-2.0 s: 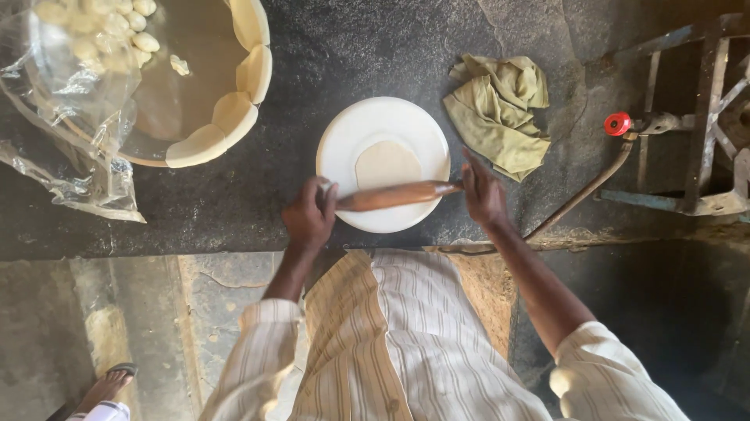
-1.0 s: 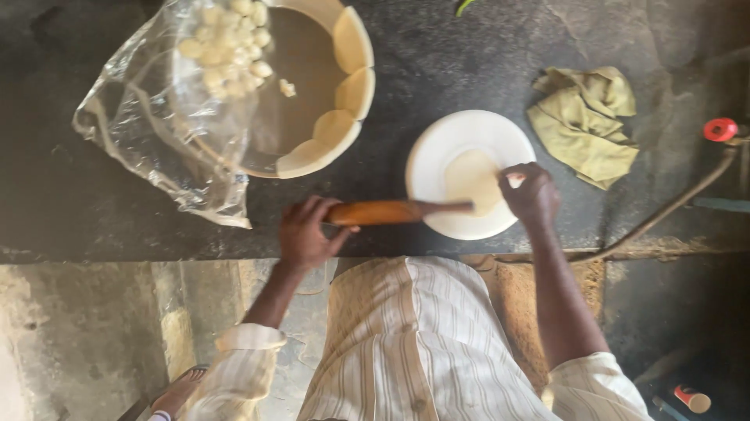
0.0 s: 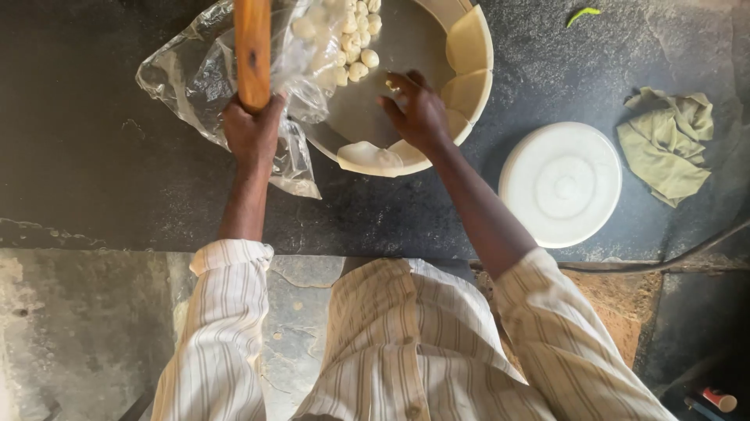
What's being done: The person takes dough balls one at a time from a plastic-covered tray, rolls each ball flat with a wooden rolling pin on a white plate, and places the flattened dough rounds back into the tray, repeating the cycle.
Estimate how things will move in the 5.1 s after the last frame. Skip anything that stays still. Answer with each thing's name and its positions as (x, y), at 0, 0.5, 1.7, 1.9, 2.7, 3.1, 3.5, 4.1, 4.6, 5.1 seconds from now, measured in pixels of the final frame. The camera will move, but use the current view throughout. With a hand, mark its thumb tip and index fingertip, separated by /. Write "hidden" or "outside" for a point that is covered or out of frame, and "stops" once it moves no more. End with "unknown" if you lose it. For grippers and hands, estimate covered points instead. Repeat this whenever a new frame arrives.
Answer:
wooden rolling pin: (252, 47) (303, 60) (326, 72) (326, 72) (326, 72) (326, 72) (326, 72) (317, 67) (315, 62) (296, 63)
dough ball / round: (369, 57) (386, 76) (453, 155) (505, 170) hidden hidden hidden (584, 181) stops
clear plastic sheet: (234, 88) (249, 91) (257, 79) stops
left hand: (283, 94)/(271, 95) (319, 129)/(281, 87) (425, 124)/(426, 119) (409, 71)/(408, 67) (501, 183)/(538, 185) (521, 211)/(554, 203) (482, 189)/(520, 170) (318, 127)/(287, 101) (331, 130)/(293, 114) (312, 123)/(291, 116)
right hand: (377, 99)/(384, 73) (388, 74)/(379, 55) (457, 150)/(453, 142) (516, 171)/(506, 158) (488, 208)/(511, 194) (517, 288)/(502, 220) (551, 231)/(528, 194) (565, 177)/(573, 162) (561, 184)/(581, 164) (551, 195)/(582, 175)

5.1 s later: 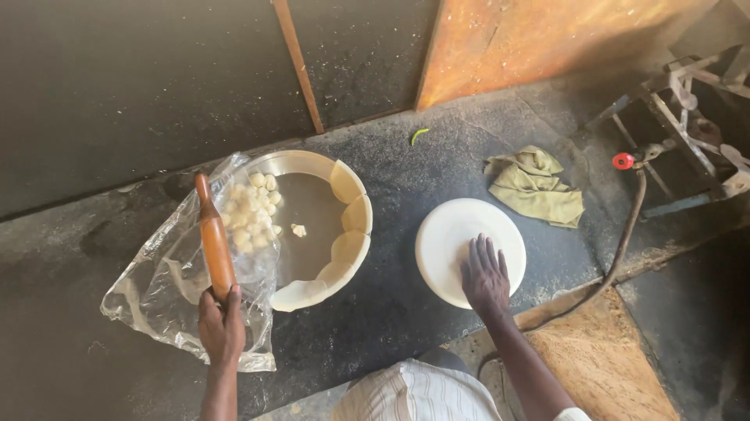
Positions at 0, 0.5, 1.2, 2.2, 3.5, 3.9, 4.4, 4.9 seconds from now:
wooden rolling pin: (216, 249) (391, 248) (461, 262) (464, 298) (458, 296) (462, 317) (454, 262) (457, 266)
dough ball / round: (468, 245) (470, 245) (470, 245) (468, 252) (469, 255) (465, 266) (470, 252) (470, 252)
left hand: (237, 288)/(223, 289) (371, 283)/(358, 258) (444, 268)/(424, 234) (443, 309)/(432, 288) (438, 310)/(430, 287) (428, 332)/(424, 305) (439, 268)/(416, 242) (425, 269)/(408, 253)
right hand: (463, 262)/(475, 237) (481, 247)/(486, 234) (486, 224)/(482, 203) (461, 247)/(461, 242) (476, 250)/(478, 235) (470, 258)/(466, 250) (504, 231)/(501, 232) (515, 250)/(508, 238)

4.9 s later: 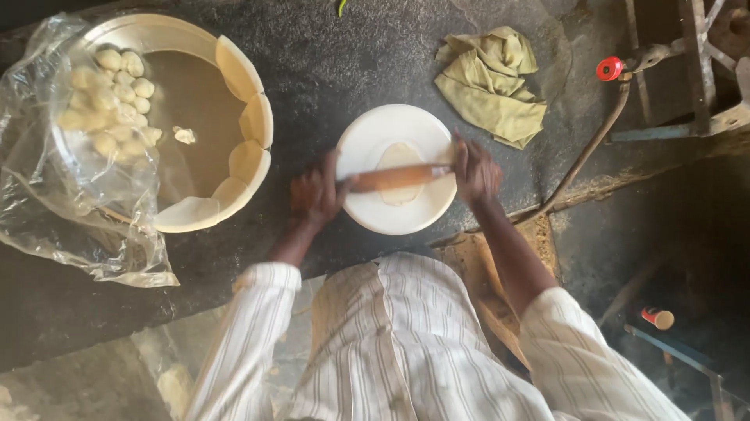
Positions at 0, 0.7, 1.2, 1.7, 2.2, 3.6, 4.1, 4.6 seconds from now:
wooden rolling pin: (393, 178) (393, 235) (386, 241) (387, 167) (388, 183) (407, 192) (401, 194) (403, 187)
dough ball / round: (400, 173) (399, 171) (388, 183) (395, 172) stops
left hand: (353, 180)/(337, 159) (364, 248)/(356, 222) (359, 250)/(349, 224) (363, 175)/(336, 158) (358, 199)/(333, 188) (367, 215)/(354, 205) (353, 218)/(336, 212) (373, 221)/(356, 215)
right hand: (462, 162)/(459, 146) (412, 147)/(419, 140) (410, 169)/(414, 163) (450, 120)/(452, 108) (456, 151)/(451, 135) (454, 131)/(442, 112) (441, 128)/(439, 97) (420, 113)/(405, 105)

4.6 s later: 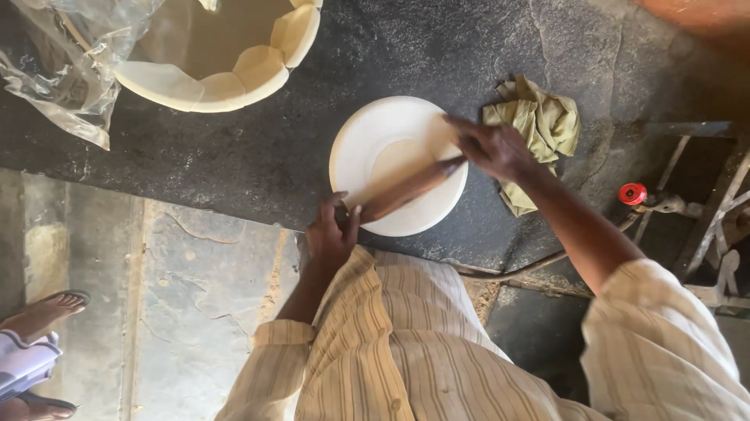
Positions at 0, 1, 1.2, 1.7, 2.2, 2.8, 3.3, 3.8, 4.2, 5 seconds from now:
wooden rolling pin: (402, 192) (400, 166) (390, 148) outside outside outside outside outside stops
dough ball / round: (403, 172) (403, 172) (403, 172) (417, 168) (359, 100) outside stops
dough ball / round: hidden hidden hidden hidden hidden hidden outside (227, 13) (258, 55) (278, 115)
left hand: (355, 206)/(343, 191) (370, 206)/(346, 173) (361, 185)/(344, 169) (117, 61)/(116, 66) (91, 17)/(91, 17) (75, 55)/(50, 23) (92, 37)/(66, 1) (217, 32)/outside (234, 59)/(235, 44) outside
right hand: (458, 133)/(448, 117) (478, 109)/(494, 81) (453, 153)/(459, 137) (445, 159)/(453, 153) (398, 85)/(392, 84) outside outside (237, 25)/(239, 10) (273, 61)/(273, 54) (296, 136)/(300, 125)

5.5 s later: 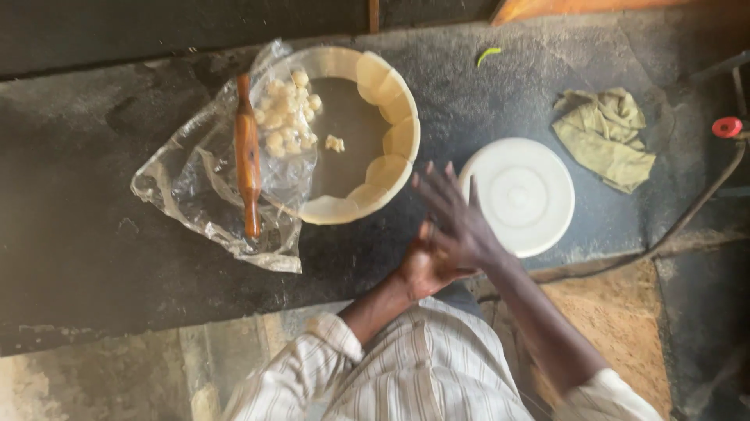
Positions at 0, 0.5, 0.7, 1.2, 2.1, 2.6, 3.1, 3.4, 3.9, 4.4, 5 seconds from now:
wooden rolling pin: (247, 156) (247, 156) (247, 156) (251, 149) (211, 166) (500, 215) (505, 190) (503, 187) (503, 227) stops
dough ball / round: (428, 215) (431, 234) (433, 241) (503, 215) (511, 205) (516, 200) (516, 200) (516, 200) (513, 193) (508, 204) (508, 204)
left hand: (420, 206)/(456, 197) (418, 200)/(462, 195) (382, 191)/(423, 180) (290, 195)/(277, 181) (242, 207)/(224, 192) (457, 231)/(464, 204) (490, 185)/(470, 146) (491, 177)/(466, 139) (472, 237)/(473, 215) (475, 233)/(466, 213) (474, 224)/(463, 195)
right hand: (409, 231)/(416, 202) (431, 217)/(427, 177) (464, 210)/(426, 198) (496, 221)/(504, 206) (504, 218)/(525, 197) (612, 193)/(600, 178) (540, 165)/(541, 142) (539, 157)/(541, 133) (511, 190)/(512, 183) (548, 198)/(543, 199) (564, 211)/(557, 198)

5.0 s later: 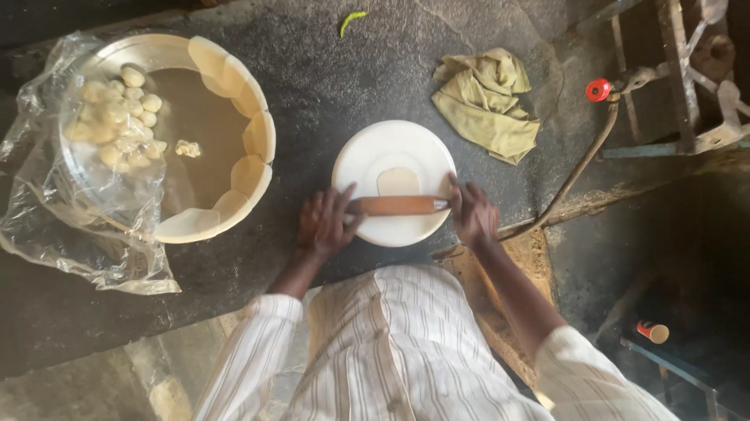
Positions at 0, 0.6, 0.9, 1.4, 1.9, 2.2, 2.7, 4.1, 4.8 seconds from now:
wooden rolling pin: (394, 206) (389, 241) (385, 236) (390, 173) (391, 206) (397, 223) (396, 251) (394, 207) (398, 172)
left hand: (362, 209)/(349, 180) (354, 254)/(348, 230) (349, 246)/(345, 220) (356, 181)/(331, 158) (356, 196)/(341, 181) (374, 236)/(358, 210) (365, 263)/(359, 239) (357, 198)/(337, 180) (371, 154)/(347, 126)
right hand: (454, 184)/(451, 169) (406, 185)/(408, 171) (419, 188)/(419, 174) (458, 153)/(452, 143) (459, 175)/(455, 162) (455, 198)/(458, 173) (401, 173)/(405, 158) (456, 179)/(449, 162) (478, 156)/(476, 146)

